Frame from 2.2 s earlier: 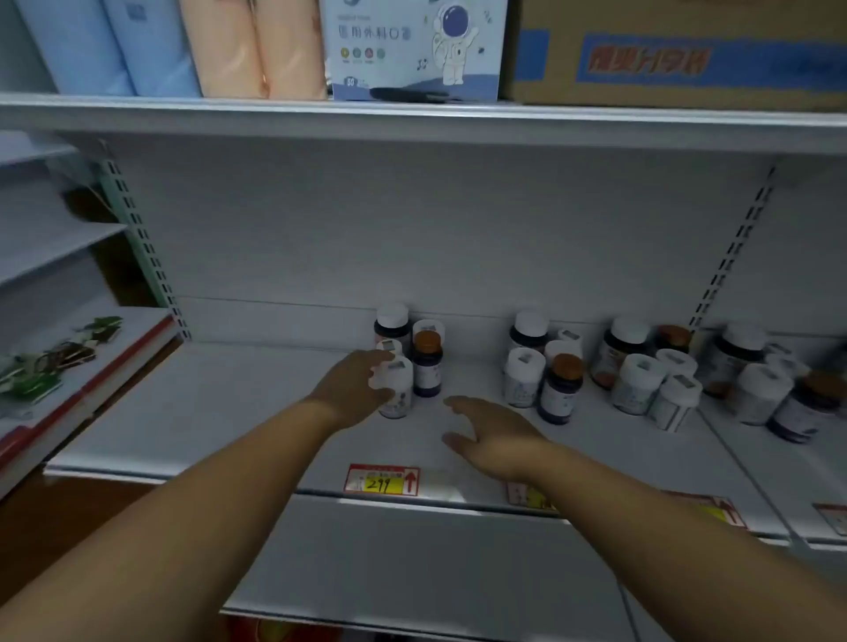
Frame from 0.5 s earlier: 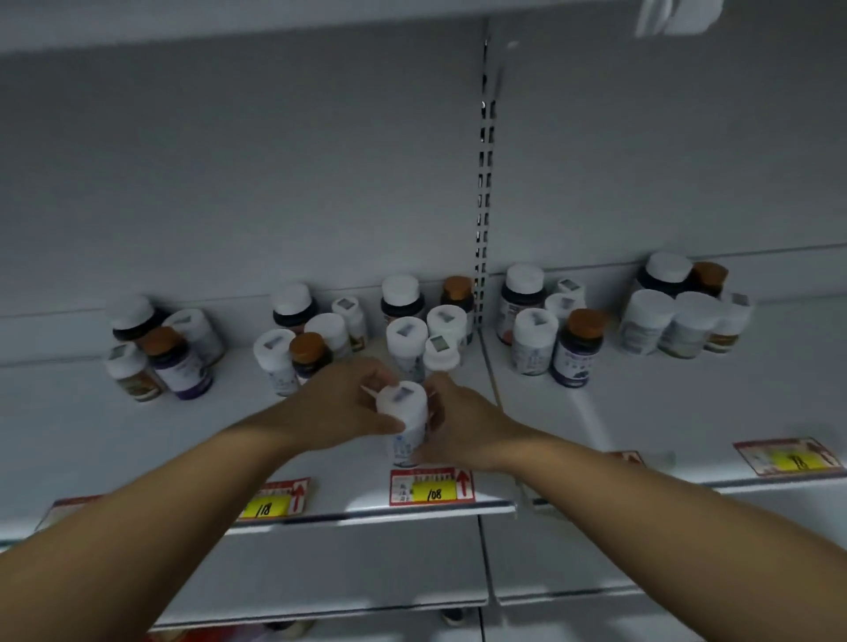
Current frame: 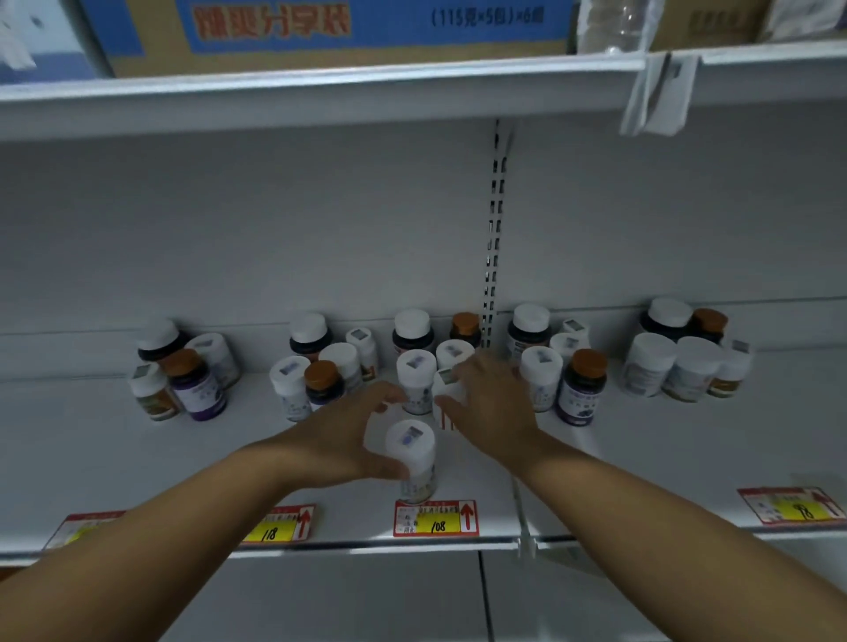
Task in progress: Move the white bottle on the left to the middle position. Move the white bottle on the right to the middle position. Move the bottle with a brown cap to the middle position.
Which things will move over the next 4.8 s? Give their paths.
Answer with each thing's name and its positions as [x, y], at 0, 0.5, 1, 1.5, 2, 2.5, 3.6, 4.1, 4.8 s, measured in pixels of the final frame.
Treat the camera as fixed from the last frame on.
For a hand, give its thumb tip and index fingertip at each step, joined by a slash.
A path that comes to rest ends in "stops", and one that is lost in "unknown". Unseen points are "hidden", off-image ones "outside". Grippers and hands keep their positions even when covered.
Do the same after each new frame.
small white bottle with orange label: [449, 397] [432, 356] [500, 391] [588, 436] [588, 445] hidden [584, 449] stops
purple-label bottle with brown cap: [581, 388] [581, 388] [581, 388] [581, 388] [583, 386] [716, 350] [790, 436] stops
small white bottle with orange label: [729, 369] [729, 369] [729, 369] [729, 369] [729, 369] hidden [786, 329] [688, 360] [624, 440]
white supplement bottle: [566, 348] [566, 348] [566, 348] [566, 348] [566, 348] [566, 348] [566, 348] [570, 354] [574, 363]
left hand: [416, 471]/[416, 398] [442, 390]/[430, 348] [504, 418]/[504, 379] [629, 462]/[608, 413] [630, 472]/[605, 385] [747, 393]/[734, 343] [761, 371]/[765, 349] [718, 382]/[705, 339] [564, 367]/[559, 357]
right hand: [440, 394]/[454, 372] [434, 311]/[441, 318] [500, 356]/[506, 357] [592, 422]/[610, 413] [580, 370]/[585, 350] [729, 311]/[717, 312] [793, 298]/[789, 300] [679, 340]/[669, 323] [595, 365]/[577, 333]

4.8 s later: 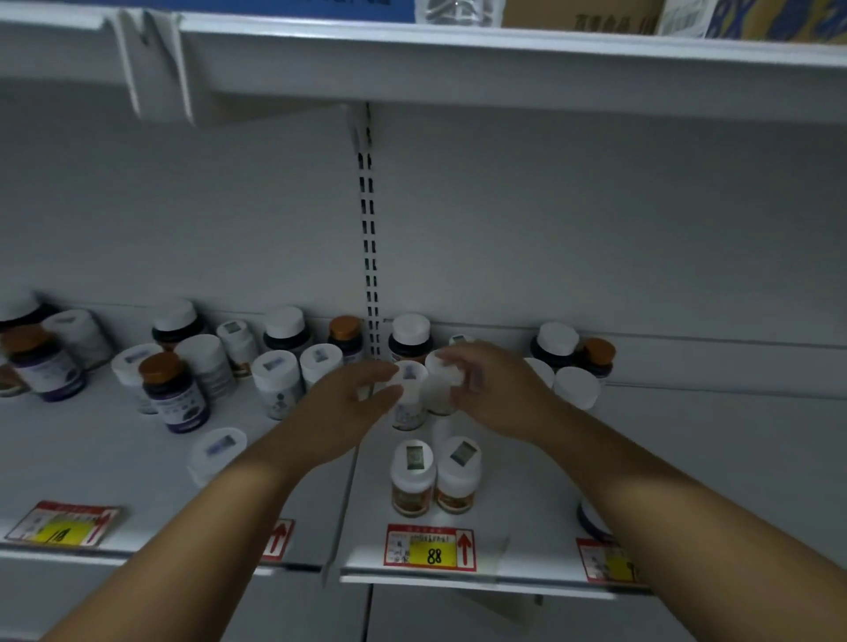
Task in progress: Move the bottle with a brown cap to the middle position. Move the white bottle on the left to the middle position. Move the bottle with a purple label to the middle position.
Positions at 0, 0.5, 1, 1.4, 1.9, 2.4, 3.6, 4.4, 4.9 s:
white supplement bottle: [408, 394] [393, 404] [291, 412] [273, 475] stops
white supplement bottle: [322, 364] [322, 364] [322, 364] [322, 364] [315, 376] [226, 343] [6, 449] outside outside
purple-label bottle with brown cap: [173, 392] [173, 392] [173, 392] [173, 392] [173, 392] [173, 392] [139, 390] [168, 389] [666, 442]
left hand: [400, 388]/[404, 376] [339, 416]/[336, 377] [298, 464]/[283, 371] [211, 409]/[214, 378] [184, 414]/[184, 386] [223, 399]/[197, 324] [31, 479]/[33, 424] [213, 441]/[203, 383] [673, 476]/[648, 400]
right hand: [442, 388]/[435, 351] [388, 404]/[379, 363] [311, 406]/[304, 368] [256, 486]/[257, 432] [305, 380]/[321, 349] [252, 304]/[253, 302] [138, 378]/[151, 370] [229, 328]/[236, 339] [639, 400]/[647, 380]

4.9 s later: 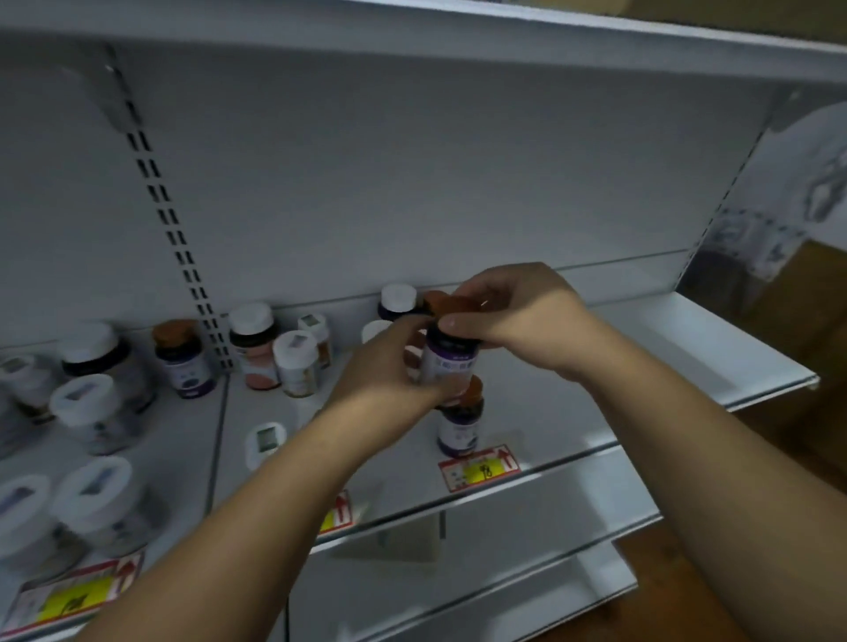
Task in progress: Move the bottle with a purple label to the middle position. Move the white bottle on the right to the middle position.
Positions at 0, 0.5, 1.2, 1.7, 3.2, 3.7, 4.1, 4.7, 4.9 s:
purple-label bottle with brown cap: [450, 347] [502, 399] [494, 392] stops
white supplement bottle: [419, 345] [419, 345] [426, 328] [118, 378] outside stops
white supplement bottle: outside outside outside outside outside outside outside [46, 450] [47, 452]
left hand: [474, 377]/[451, 323] [409, 331]/[407, 320] [356, 344]/[348, 316] [127, 432]/[98, 370] outside outside outside outside outside
right hand: [438, 322]/[445, 306] [487, 392]/[486, 366] [416, 308]/[434, 306] [132, 343]/[137, 347] outside outside outside [16, 438]/[48, 437] [34, 397]/[81, 385]

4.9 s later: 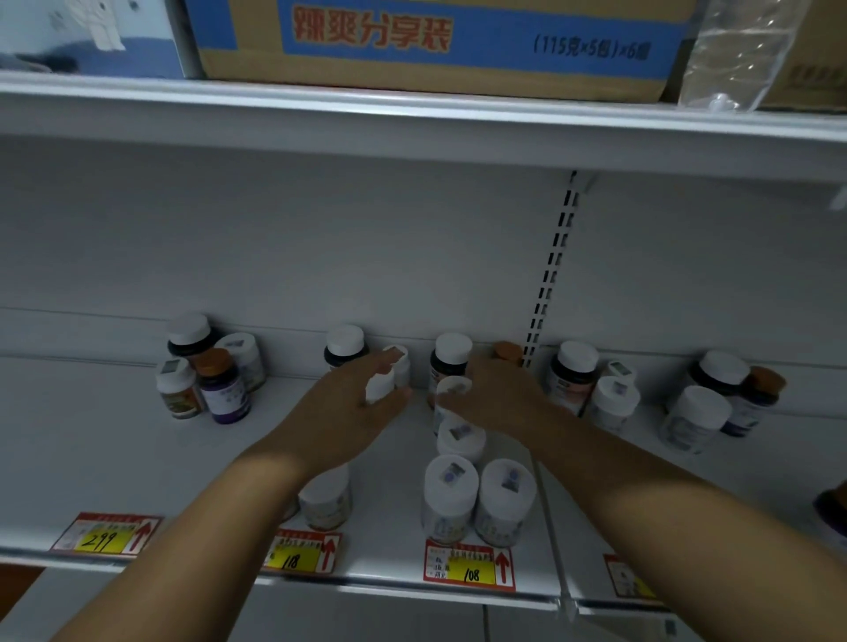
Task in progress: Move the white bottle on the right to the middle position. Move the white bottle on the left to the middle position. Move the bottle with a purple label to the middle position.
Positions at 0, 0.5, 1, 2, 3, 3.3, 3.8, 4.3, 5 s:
white supplement bottle: [451, 398] [462, 362] [459, 364] [503, 443] stops
purple-label bottle with brown cap: [507, 356] [507, 356] [507, 356] [507, 356] [514, 352] [556, 375] outside [836, 436] [814, 475]
left hand: [410, 387]/[404, 348] [451, 413]/[439, 357] [457, 405]/[429, 352] [432, 376]/[433, 361] [450, 376]/[456, 351] [564, 407]/[563, 363] outside [803, 443]/[799, 423] [735, 396]/[748, 391]
right hand: [440, 388]/[468, 387] [484, 336]/[486, 331] [479, 327]/[487, 337] [496, 440]/[502, 427] [527, 312]/[533, 334] [575, 324]/[566, 335] outside [835, 414]/[835, 409] [713, 413]/[698, 398]

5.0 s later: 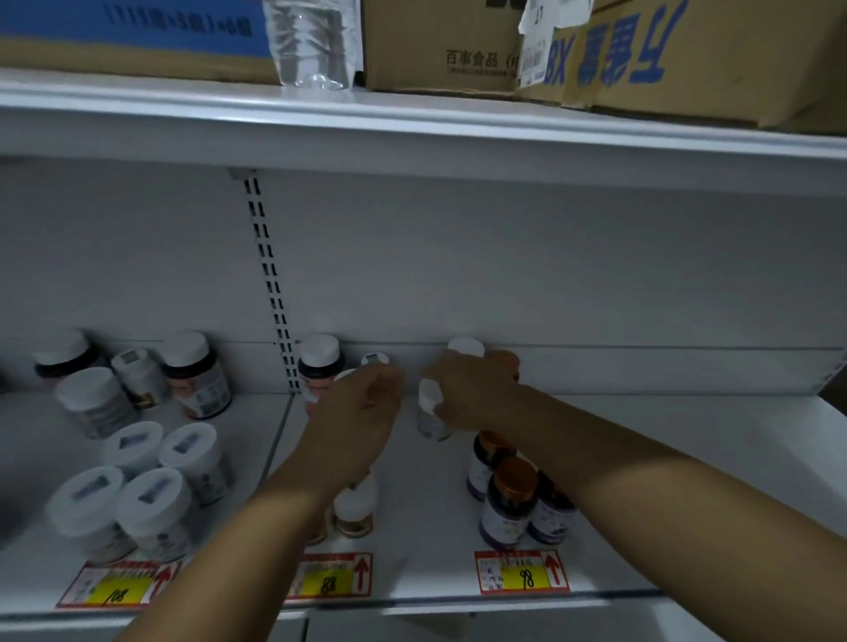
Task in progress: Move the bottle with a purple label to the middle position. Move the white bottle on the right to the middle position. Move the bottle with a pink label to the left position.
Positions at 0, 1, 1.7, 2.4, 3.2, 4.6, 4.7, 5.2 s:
white supplement bottle: [434, 408] [334, 392] [180, 398] hidden hidden [171, 406] stops
white supplement bottle: [352, 399] [352, 399] [352, 399] [350, 401] [144, 408] outside stops
pink-label bottle with white cap: [196, 375] [196, 375] [196, 375] [196, 375] [196, 375] [175, 356] [125, 303] outside
left hand: [393, 382]/[412, 376] [341, 442]/[329, 382] [90, 381]/[92, 382] [180, 355]/[188, 346] [131, 460]/[113, 380] outside outside outside
right hand: [436, 399]/[434, 384] [347, 356]/[329, 347] [155, 402]/[175, 379] [339, 389]/[360, 373] [149, 366]/[155, 371] [148, 326]/[190, 312] [95, 259]/[148, 256] outside

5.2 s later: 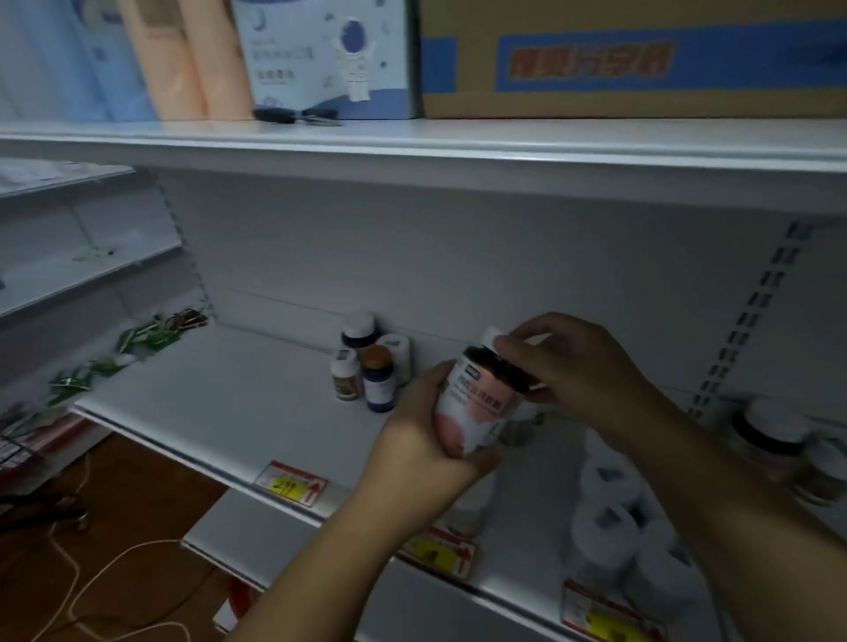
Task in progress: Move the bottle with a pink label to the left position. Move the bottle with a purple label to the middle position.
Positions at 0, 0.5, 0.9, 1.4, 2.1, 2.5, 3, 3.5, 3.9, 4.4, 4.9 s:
pink-label bottle with white cap: [480, 396] [262, 399] [277, 406] hidden hidden hidden hidden hidden hidden hidden hidden
purple-label bottle with brown cap: [379, 379] [377, 378] [375, 378] [370, 365] outside hidden outside outside stops
left hand: [504, 452]/[481, 366] [280, 426]/[269, 386] [292, 439]/[282, 393] [300, 389]/[296, 337] outside outside outside outside outside outside outside
right hand: [493, 342]/[502, 344] [276, 354]/[294, 346] [355, 347]/[360, 346] [352, 315]/[374, 320] outside unknown

